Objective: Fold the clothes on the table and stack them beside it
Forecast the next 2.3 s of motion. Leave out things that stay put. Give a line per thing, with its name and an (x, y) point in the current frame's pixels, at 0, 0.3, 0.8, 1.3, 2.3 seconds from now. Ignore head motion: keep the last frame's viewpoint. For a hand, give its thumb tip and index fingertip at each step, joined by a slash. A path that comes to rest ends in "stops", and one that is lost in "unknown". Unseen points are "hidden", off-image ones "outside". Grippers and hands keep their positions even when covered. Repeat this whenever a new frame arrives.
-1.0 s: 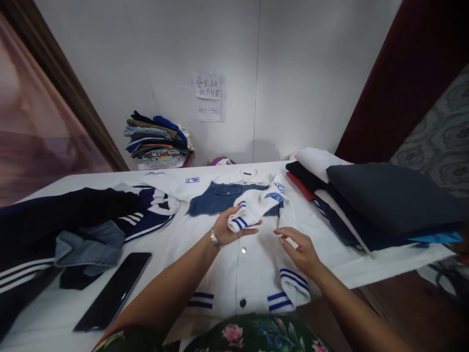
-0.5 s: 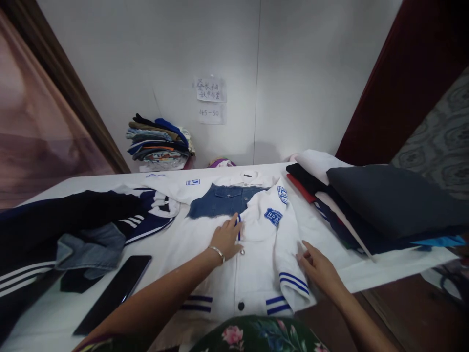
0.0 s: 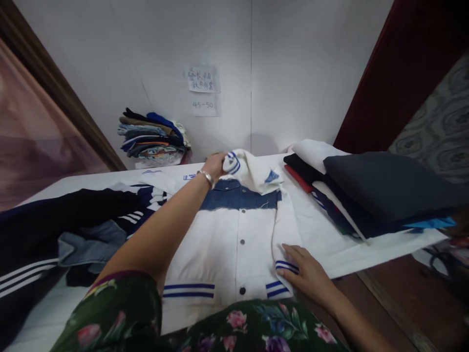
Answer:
white jacket with denim panel and blue stripes: (236, 233) (236, 234) (226, 228) (217, 227) (225, 229)
left hand: (232, 157)/(235, 162) (225, 117)/(230, 124) (180, 85)/(194, 87) (183, 114)/(195, 121) (220, 188)/(219, 196)
right hand: (282, 270)/(281, 246) (284, 278)/(277, 253) (254, 261)/(243, 251) (240, 253)/(236, 243) (270, 223)/(266, 221)

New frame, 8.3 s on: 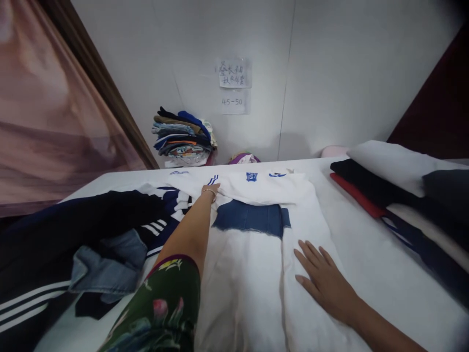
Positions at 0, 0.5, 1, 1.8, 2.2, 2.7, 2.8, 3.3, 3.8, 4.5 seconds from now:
white jacket with denim panel and blue stripes: (260, 254) (260, 259) (264, 276) (273, 278) (272, 273) (271, 268) (273, 268) (269, 266) stops
left hand: (219, 182)/(216, 185) (223, 157)/(223, 156) (307, 294)/(314, 294) outside outside/(332, 334) unknown
right hand: (299, 278)/(293, 251) (299, 277)/(292, 250) (336, 198)/(314, 206) unknown

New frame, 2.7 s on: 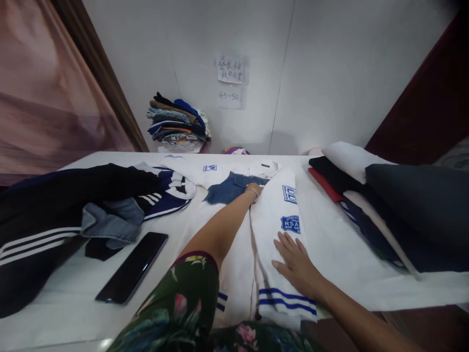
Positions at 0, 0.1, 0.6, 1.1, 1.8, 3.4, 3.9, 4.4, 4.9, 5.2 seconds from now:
white jacket with denim panel and blue stripes: (248, 233) (249, 232) (246, 233) (245, 228) (245, 231) (257, 243) (259, 245) (252, 230) (254, 216) (252, 215)
right hand: (274, 262)/(274, 241) (274, 262)/(273, 241) (273, 264)/(272, 243) (297, 205)/(299, 199) (287, 196)/(290, 192) (336, 216)/(340, 202) (241, 186)/(245, 175) (257, 167)/(259, 168) (274, 182)/(275, 176) (343, 212)/(344, 206)

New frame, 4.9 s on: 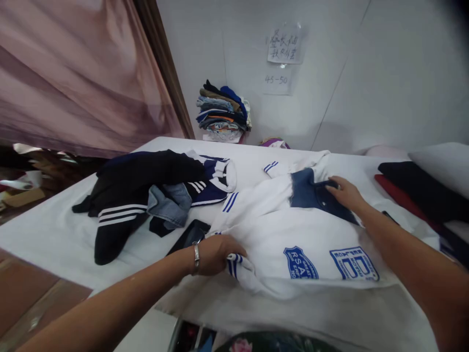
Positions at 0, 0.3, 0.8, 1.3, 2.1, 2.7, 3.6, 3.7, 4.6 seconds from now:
white jacket with denim panel and blue stripes: (300, 225) (299, 223) (302, 224) (319, 246) (322, 254) (331, 263) (325, 266) (325, 265) (319, 262)
left hand: (229, 264)/(248, 262) (230, 254)/(250, 254) (226, 242)/(237, 236) (221, 269)/(238, 262) (201, 289)/(197, 279) (228, 293)/(225, 273) (216, 285)/(214, 261) (221, 310)/(215, 257) (185, 296)/(198, 289)
right hand: (328, 186)/(329, 179) (441, 250)/(444, 241) (426, 253)/(424, 244) outside (351, 323)/(337, 286) (295, 314)/(281, 275) (293, 333)/(279, 286) (293, 321)/(279, 288) (300, 323)/(281, 306)

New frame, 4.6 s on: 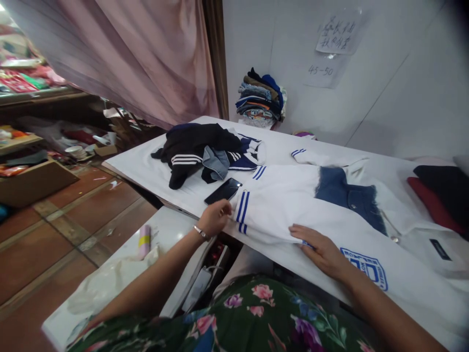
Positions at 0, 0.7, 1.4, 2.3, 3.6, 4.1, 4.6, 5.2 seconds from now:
white jacket with denim panel and blue stripes: (326, 210) (323, 212) (317, 208) (325, 206) (305, 206) (301, 210) (306, 204) (310, 203)
left hand: (225, 212)/(233, 211) (225, 211)/(231, 214) (227, 199)/(229, 202) (271, 207)/(272, 191) (283, 172)/(283, 171) unknown
right hand: (302, 244)/(289, 235) (289, 257)/(278, 244) (320, 241)/(315, 225) (430, 269)/(432, 252) (331, 162)/(331, 151) (418, 128)/(404, 130) (381, 189)/(386, 193) (402, 204)/(411, 206)

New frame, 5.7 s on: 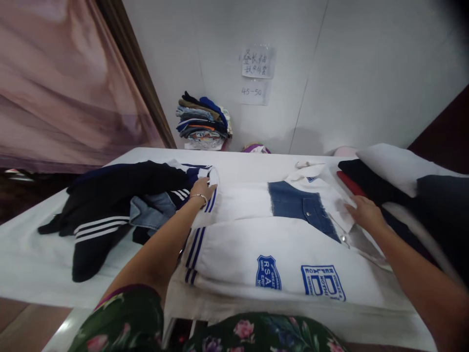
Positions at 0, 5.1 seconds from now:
white jacket with denim panel and blue stripes: (277, 225) (299, 246)
left hand: (217, 185)/(211, 180) (249, 185)/(266, 191)
right hand: (344, 204)/(347, 199) (295, 257)/(288, 235)

